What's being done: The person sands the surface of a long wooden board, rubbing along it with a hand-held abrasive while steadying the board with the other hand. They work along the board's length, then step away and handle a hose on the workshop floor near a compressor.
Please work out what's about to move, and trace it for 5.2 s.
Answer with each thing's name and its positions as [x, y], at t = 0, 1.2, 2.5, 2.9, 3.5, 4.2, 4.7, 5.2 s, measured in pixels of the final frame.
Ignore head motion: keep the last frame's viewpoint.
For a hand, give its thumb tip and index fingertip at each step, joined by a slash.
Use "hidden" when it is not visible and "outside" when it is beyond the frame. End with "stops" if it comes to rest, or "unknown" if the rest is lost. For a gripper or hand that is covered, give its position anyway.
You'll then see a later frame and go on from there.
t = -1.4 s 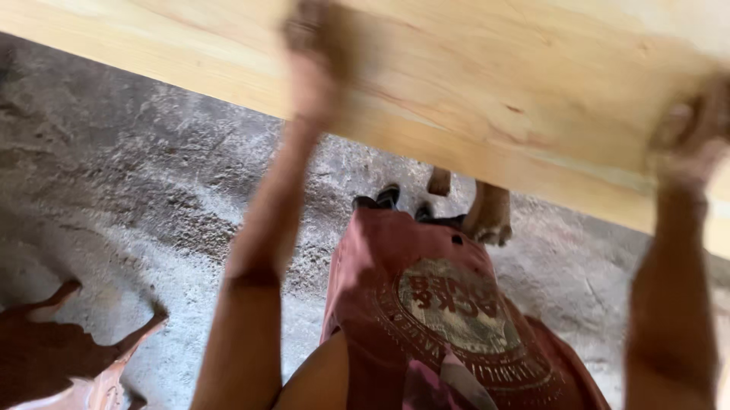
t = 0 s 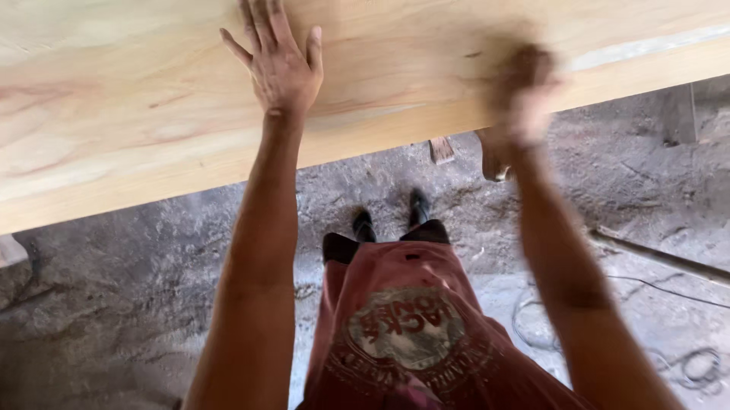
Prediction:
folded reddish-brown sandpaper: [527, 66] [346, 108] [579, 80] hidden hidden hidden hidden hidden
right hand: [506, 69]/[522, 45] [376, 116]/[367, 97] [553, 86]/[551, 65] unknown

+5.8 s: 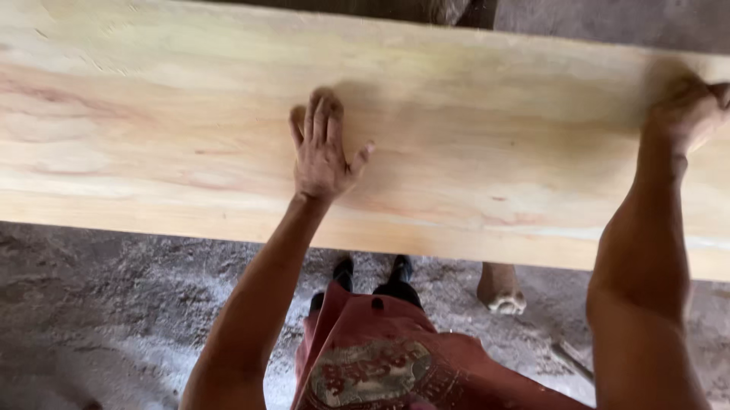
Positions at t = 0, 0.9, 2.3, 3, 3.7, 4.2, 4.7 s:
folded reddish-brown sandpaper: hidden hidden [442, 103] [414, 78] [588, 53] [494, 86] [569, 98]
left hand: [370, 143]/[335, 97] [342, 93]/[318, 68] [362, 92]/[336, 74] [325, 74]/[304, 64] [463, 94]/[427, 81] [459, 98]/[422, 84] [465, 97]/[428, 81]

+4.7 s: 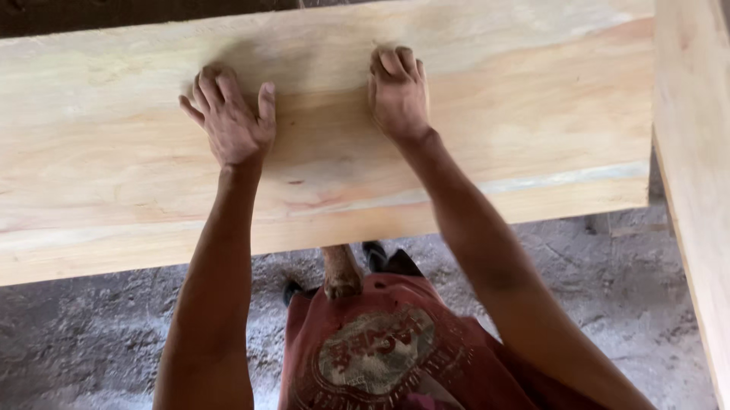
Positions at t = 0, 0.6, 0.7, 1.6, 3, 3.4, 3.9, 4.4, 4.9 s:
folded reddish-brown sandpaper: [394, 63] [534, 46] [633, 36] [344, 30] [470, 65] [629, 39] [612, 43] [594, 49] [592, 45]
right hand: [400, 61]/[405, 49] [513, 38]/[521, 27] [579, 17]/[591, 7] [358, 34]/[358, 21] [456, 70]/[457, 59] [583, 33]/[588, 21] [556, 42]/[560, 29] [549, 55]/[553, 35] [542, 45]/[549, 25]

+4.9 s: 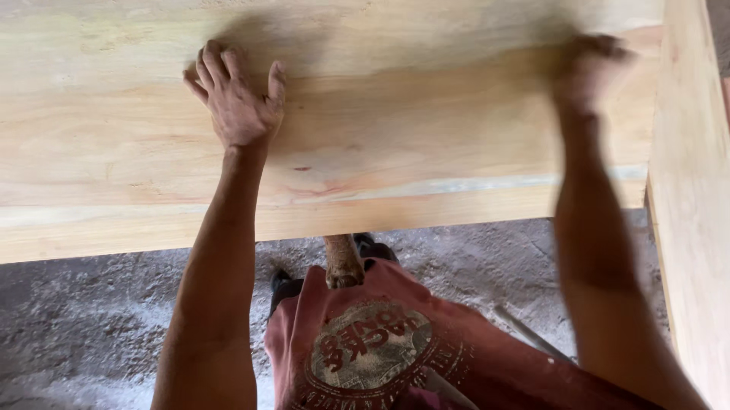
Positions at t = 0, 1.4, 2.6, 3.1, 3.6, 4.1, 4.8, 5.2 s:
folded reddish-brown sandpaper: [602, 48] [292, 10] [421, 155] [472, 190] hidden hidden [579, 72] [305, 158]
left hand: [275, 64]/[236, 52] [278, 66]/[239, 52] [249, 71]/[208, 45] [246, 56]/[218, 40] unknown
right hand: [553, 44]/[561, 25] [300, 22]/[291, 1] [439, 150]/[434, 131] [473, 191]/[482, 173] unknown

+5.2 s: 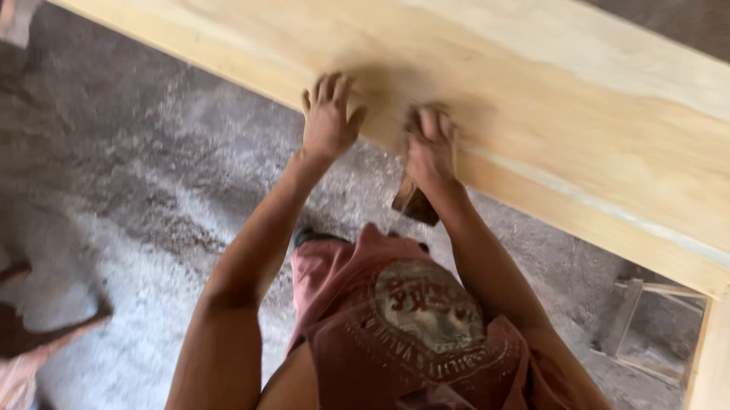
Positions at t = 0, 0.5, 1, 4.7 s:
folded reddish-brown sandpaper: [427, 118] [361, 107] [342, 100] outside
left hand: [367, 115]/[355, 85] [268, 123]/[256, 96] [344, 115]/[354, 124] outside
right hand: [421, 139]/[424, 121] [354, 111]/[364, 98] [353, 89]/[355, 103] outside

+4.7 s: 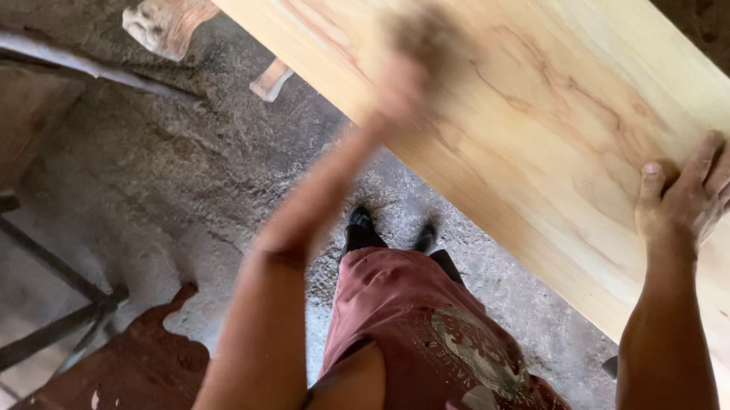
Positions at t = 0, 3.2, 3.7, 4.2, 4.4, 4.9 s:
folded reddish-brown sandpaper: [420, 36] outside outside outside outside outside
left hand: [503, 110]/[523, 76] outside outside outside outside outside
right hand: [648, 166]/[716, 141] [404, 4]/[443, 2] unknown

